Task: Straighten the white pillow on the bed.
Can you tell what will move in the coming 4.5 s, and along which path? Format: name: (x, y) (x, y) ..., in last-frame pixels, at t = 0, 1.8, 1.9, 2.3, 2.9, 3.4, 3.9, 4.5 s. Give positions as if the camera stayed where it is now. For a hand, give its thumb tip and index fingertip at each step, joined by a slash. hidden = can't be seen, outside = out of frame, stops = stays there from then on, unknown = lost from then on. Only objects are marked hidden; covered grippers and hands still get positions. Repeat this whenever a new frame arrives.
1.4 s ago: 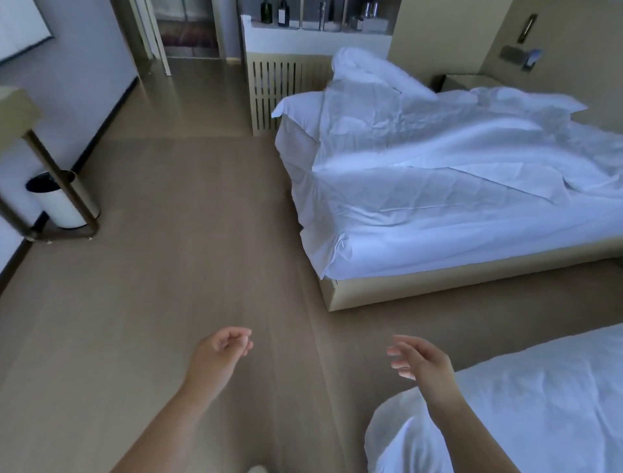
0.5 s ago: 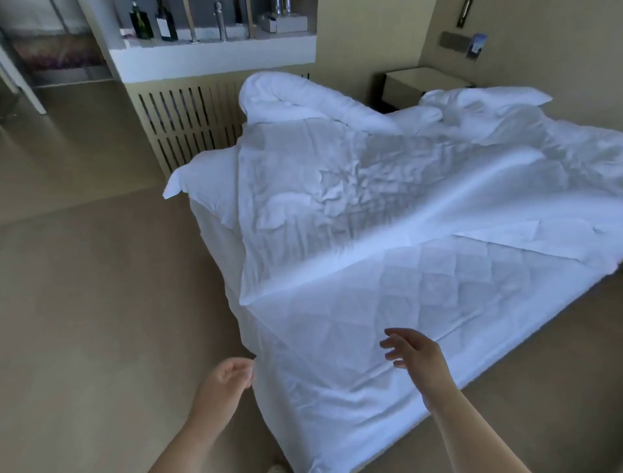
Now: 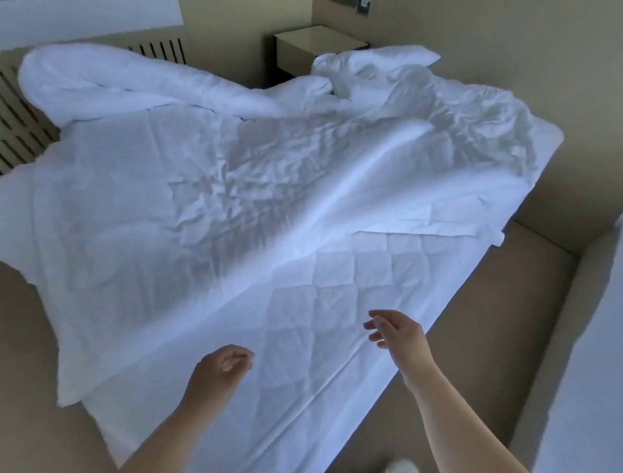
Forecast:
white duvet: (253, 185) hidden (472, 125) (492, 108) (473, 107) (479, 108) (533, 89) (479, 99)

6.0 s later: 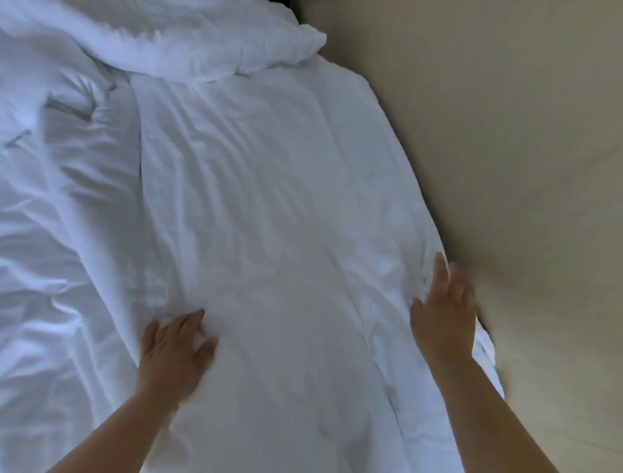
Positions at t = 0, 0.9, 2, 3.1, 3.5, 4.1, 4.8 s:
white duvet: (224, 244) outside hidden hidden hidden hidden hidden
left hand: (219, 327)/(203, 300) outside outside unknown
right hand: (415, 294)/(437, 255) outside outside outside unknown

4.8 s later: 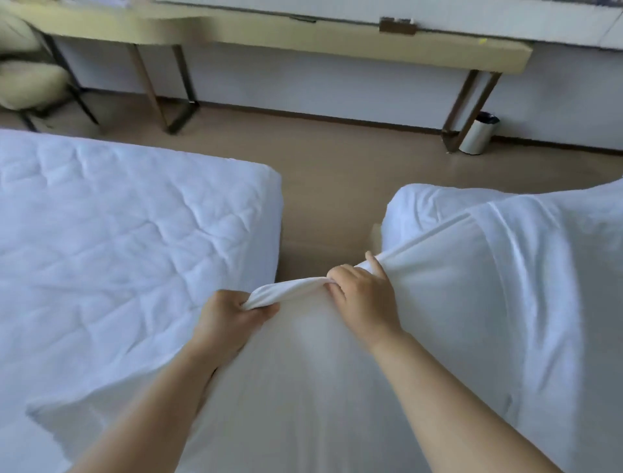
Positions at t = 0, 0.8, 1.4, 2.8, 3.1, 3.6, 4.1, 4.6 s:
white duvet: (569, 312) hidden hidden (610, 268) (579, 288) (579, 245) (586, 251) (610, 258)
white pillow: (321, 380) (75, 360) (42, 386) hidden hidden hidden hidden hidden
left hand: (275, 303)/(241, 317) outside outside (444, 214)/(435, 216) (484, 206)/(470, 211) (501, 158)/(502, 156) (465, 176)/(463, 182) (474, 199)/(475, 189)
right hand: (336, 275)/(337, 292) (2, 368)/(11, 330) (74, 314)/(86, 289) (434, 292)/(458, 291) (486, 273)/(494, 274) (454, 246)/(455, 254) (451, 248)/(464, 262) (433, 227)/(471, 243)

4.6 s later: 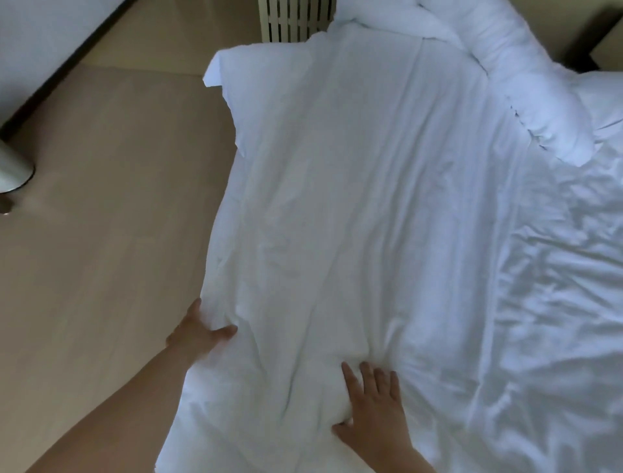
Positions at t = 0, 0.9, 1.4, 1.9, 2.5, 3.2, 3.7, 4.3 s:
white duvet: (428, 224) (398, 325) (481, 258) (481, 258) outside outside outside outside
white pillow: (248, 80) (248, 80) (248, 80) (248, 80) (271, 77) (289, 53) (284, 35) (305, 38)
left hand: (242, 328)/(198, 299) (86, 439)/(75, 444) (119, 366)/(130, 370) (134, 102)/(147, 108) (270, 35)/(283, 56) (323, 4)/(325, 12) outside outside/(340, 10)
right hand: (326, 466)/(347, 374) outside (197, 407)/(239, 371) (195, 132)/(227, 117) (307, 45)/(324, 65) (326, 13)/(356, 11) outside (327, 5)/(353, 17)

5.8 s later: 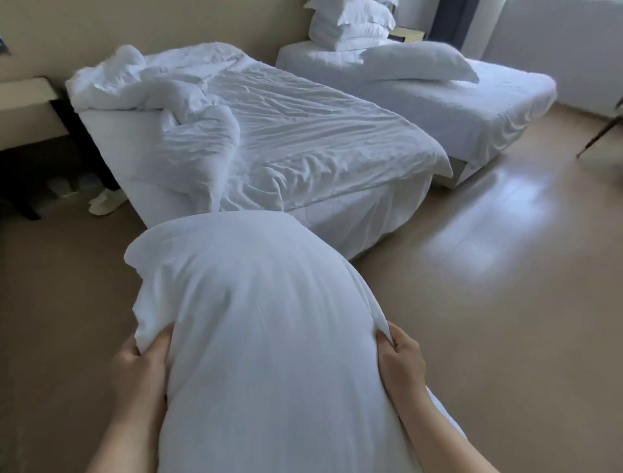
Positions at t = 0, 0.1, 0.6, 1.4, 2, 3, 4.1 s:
white pillow: (273, 346) (315, 376) (490, 304) (579, 125) (549, 55) (488, 72) (488, 60)
left hand: (176, 320)/(176, 313) (215, 330)/(215, 321) (412, 227)/(411, 221) (539, 88)/(533, 82) (520, 25)/(527, 16) (480, 83)/(465, 89) (486, 76)/(479, 80)
right hand: (374, 331)/(362, 333) (415, 354)/(408, 371) (596, 279)/(579, 279) outside (581, 35)/(591, 27) (496, 73)/(501, 73) (482, 67)/(478, 61)

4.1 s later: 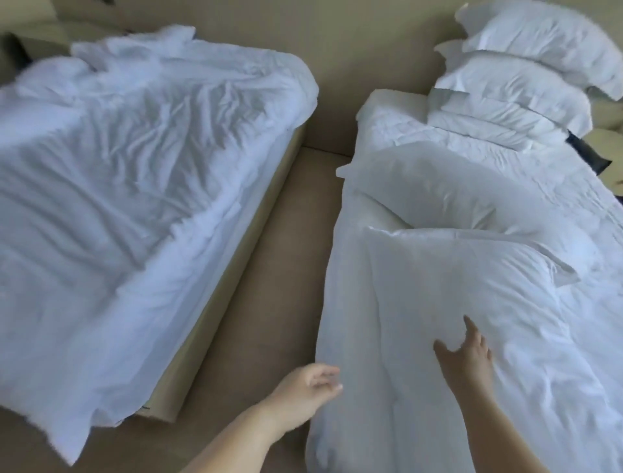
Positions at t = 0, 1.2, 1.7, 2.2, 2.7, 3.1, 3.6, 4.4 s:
white duvet: (127, 185) (127, 185) (85, 192) (62, 189) outside outside outside outside
left hand: (337, 381)/(340, 367) outside outside outside outside outside outside outside
right hand: (437, 342)/(464, 318) outside outside outside outside outside outside outside

